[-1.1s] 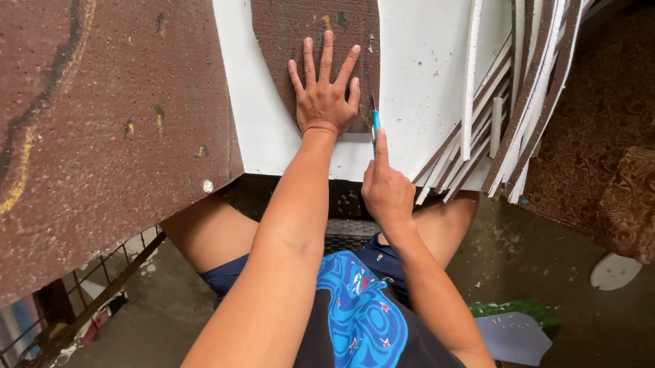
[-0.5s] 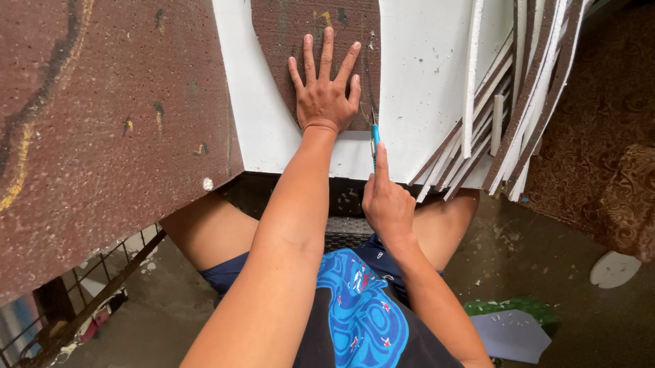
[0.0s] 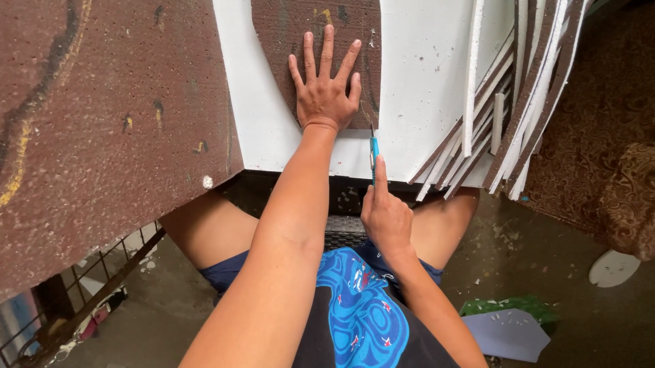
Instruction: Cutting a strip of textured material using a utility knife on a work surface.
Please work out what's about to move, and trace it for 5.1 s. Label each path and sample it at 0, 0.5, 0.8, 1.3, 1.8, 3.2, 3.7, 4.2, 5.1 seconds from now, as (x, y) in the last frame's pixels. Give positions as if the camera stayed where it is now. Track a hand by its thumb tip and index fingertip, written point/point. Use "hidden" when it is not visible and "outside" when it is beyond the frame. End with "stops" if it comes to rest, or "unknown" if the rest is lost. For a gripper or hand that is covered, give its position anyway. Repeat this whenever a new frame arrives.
blue utility knife: (375, 154) (374, 188) (412, 160) (393, 68) (389, 162) outside outside outside outside
long brown textured foam piece: (317, 53) (316, 51) (315, 44) (313, 28) (320, 90) (327, 76) stops
left hand: (356, 74)/(359, 40) (356, 73)/(358, 38) (356, 74)/(357, 38) (314, 52)/(279, 13) (307, 156)/(282, 127) (340, 44)/outside stops
right hand: (372, 191)/(382, 159) (372, 221)/(384, 186) (404, 188)/(413, 175) (390, 96)/(387, 88) (387, 185)/(388, 174) outside outside outside outside

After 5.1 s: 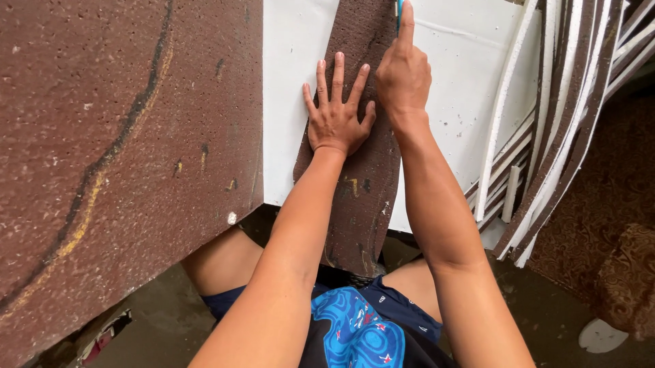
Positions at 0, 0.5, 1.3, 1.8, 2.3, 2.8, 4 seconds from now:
blue utility knife: (400, 8) (401, 13) (403, 35) (402, 51) (402, 65) (402, 76) outside
right hand: (399, 48)/(410, 3) (399, 57)/(412, 14) (401, 79)/(411, 40) (400, 96)/(411, 57) (399, 108)/(411, 71) (400, 118)/(411, 82) (396, 50)/(409, 8)

